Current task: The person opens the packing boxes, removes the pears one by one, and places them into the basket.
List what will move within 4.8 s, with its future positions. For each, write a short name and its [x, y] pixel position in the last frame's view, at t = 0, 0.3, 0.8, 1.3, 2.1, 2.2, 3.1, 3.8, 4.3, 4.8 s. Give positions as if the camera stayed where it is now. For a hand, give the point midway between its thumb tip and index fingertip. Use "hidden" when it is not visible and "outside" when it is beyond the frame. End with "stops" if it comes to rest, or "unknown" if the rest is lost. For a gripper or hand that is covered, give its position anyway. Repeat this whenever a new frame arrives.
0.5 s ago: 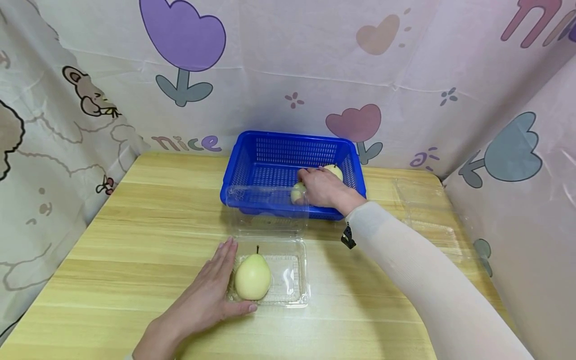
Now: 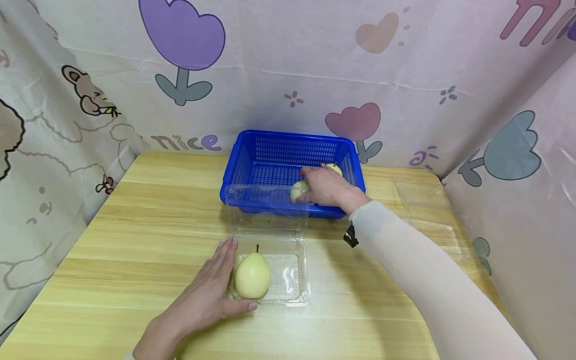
yellow pear: [252, 276] [252, 276] [252, 276] [252, 276] [254, 270] [257, 264] [295, 221] [322, 151] [300, 153] [296, 160]
right hand: [292, 188] [305, 172] [281, 224] [255, 281] [250, 277] [253, 270] [292, 225] [317, 154] [296, 154] [292, 162]

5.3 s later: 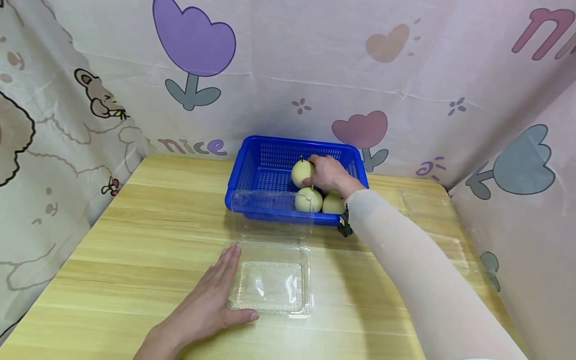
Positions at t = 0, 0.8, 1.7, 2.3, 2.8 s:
clear plastic clamshell box: [272, 258] [272, 258] [271, 263] [239, 259] [178, 243]
right hand: [298, 172] [305, 184] [317, 170] [334, 199] [355, 231]

